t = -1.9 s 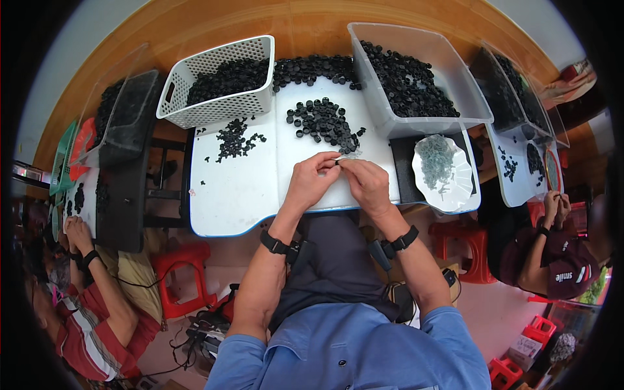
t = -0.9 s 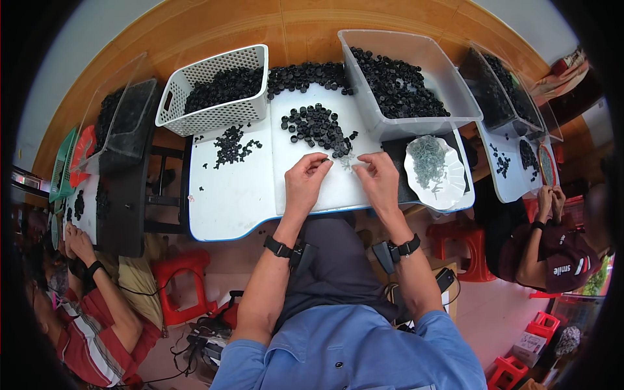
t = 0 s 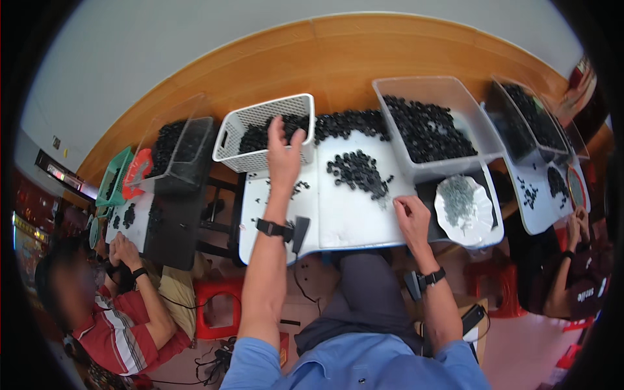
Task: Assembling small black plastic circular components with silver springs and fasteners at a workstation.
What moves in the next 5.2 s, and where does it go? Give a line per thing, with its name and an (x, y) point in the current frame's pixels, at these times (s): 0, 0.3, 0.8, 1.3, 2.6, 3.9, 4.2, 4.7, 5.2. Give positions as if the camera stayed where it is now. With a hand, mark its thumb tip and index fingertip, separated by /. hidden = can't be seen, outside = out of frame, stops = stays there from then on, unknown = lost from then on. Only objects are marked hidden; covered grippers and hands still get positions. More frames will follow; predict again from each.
small black fastener with spring: hidden hidden hidden (367, 201) (374, 208) (385, 202) (384, 202) (380, 204) hidden
black round plastic cap: hidden hidden hidden hidden hidden hidden (352, 186) (372, 209) (372, 207)
left hand: (300, 132)/(280, 117) (351, 192)/(350, 182) (364, 195)/(363, 188) (370, 207)/(366, 198) (375, 212)/(372, 203) (367, 203)/(362, 188) (353, 190)/(350, 180) (371, 214)/(369, 204) (369, 213)/(369, 203)
right hand: (397, 203)/(398, 202) (398, 204)/(399, 202) (395, 206)/(396, 204) (394, 205)/(395, 202) (379, 208)/(379, 204) (385, 206)/(384, 201) (385, 205)/(384, 200) (382, 207)/(382, 202) (379, 210)/(379, 204)

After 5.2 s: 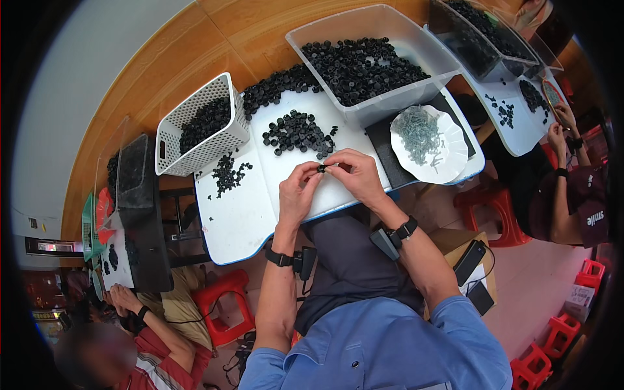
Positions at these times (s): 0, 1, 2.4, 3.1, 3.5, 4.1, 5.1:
left hand: (320, 175)/(317, 164) (323, 177)/(320, 165) (327, 174)/(321, 165) (323, 170)/(323, 162) (321, 170)/(321, 163) (316, 168)/(312, 159) (222, 124)/(204, 113)
right hand: (328, 169)/(326, 162) (331, 170)/(327, 165) (333, 169)/(330, 164) (329, 170)/(322, 162) (342, 158)/(340, 149) (345, 164)/(342, 157) (341, 161)/(342, 158)

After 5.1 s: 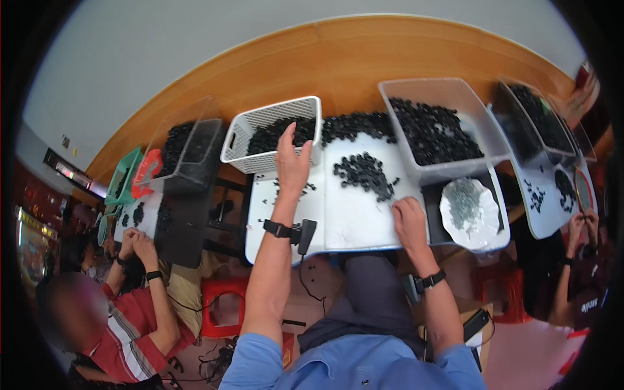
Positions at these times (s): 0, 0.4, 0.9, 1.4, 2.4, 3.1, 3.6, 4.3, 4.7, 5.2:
left hand: (306, 141)/(293, 125) (374, 214)/(376, 205) (377, 210)/(376, 208) (381, 209)/(381, 202) (384, 210)/(385, 209) (383, 213)/(380, 204) (385, 215)/(383, 206) (384, 217)/(381, 209) (385, 214)/(384, 206) (388, 219)/(387, 210)

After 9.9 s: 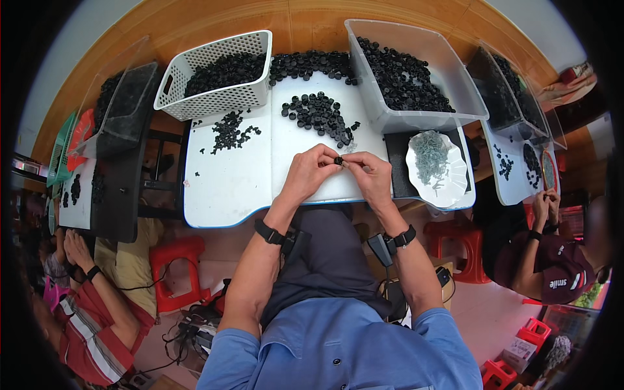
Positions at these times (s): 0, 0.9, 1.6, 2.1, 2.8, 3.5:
left hand: (338, 167)/(334, 159) (337, 168)/(334, 158) (336, 163)/(335, 155) (338, 160)/(335, 153) (294, 111)/(291, 103) (344, 155)/(346, 143)
right hand: (347, 162)/(345, 156) (343, 164)/(341, 160) (351, 157)/(353, 151) (366, 152)/(366, 146) (357, 161)/(362, 155) (365, 153)/(364, 149)

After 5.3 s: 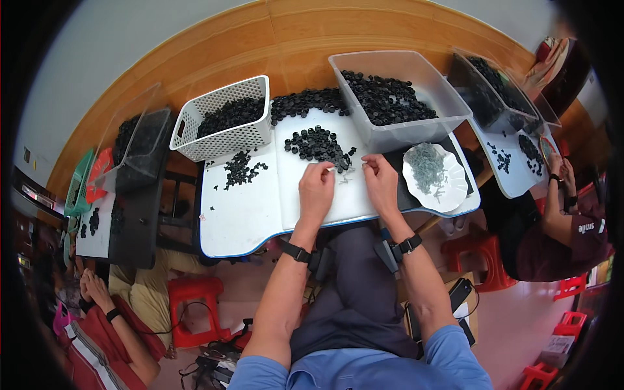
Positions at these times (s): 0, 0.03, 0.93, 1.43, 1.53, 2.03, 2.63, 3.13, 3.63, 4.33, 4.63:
small black fastener with spring: hidden hidden (337, 174) (342, 175) (343, 176) (343, 176) (344, 175) (342, 177) (343, 177) (349, 172) (358, 166)
right hand: (366, 166)/(364, 160) (366, 166)/(365, 160) (354, 171)/(354, 167) (349, 173)/(350, 168) (348, 173)/(349, 168) (349, 176)/(350, 171) (352, 176)/(352, 171) (348, 179)/(348, 174) (349, 178)/(349, 174) (354, 175)/(351, 170) (360, 168)/(359, 164)

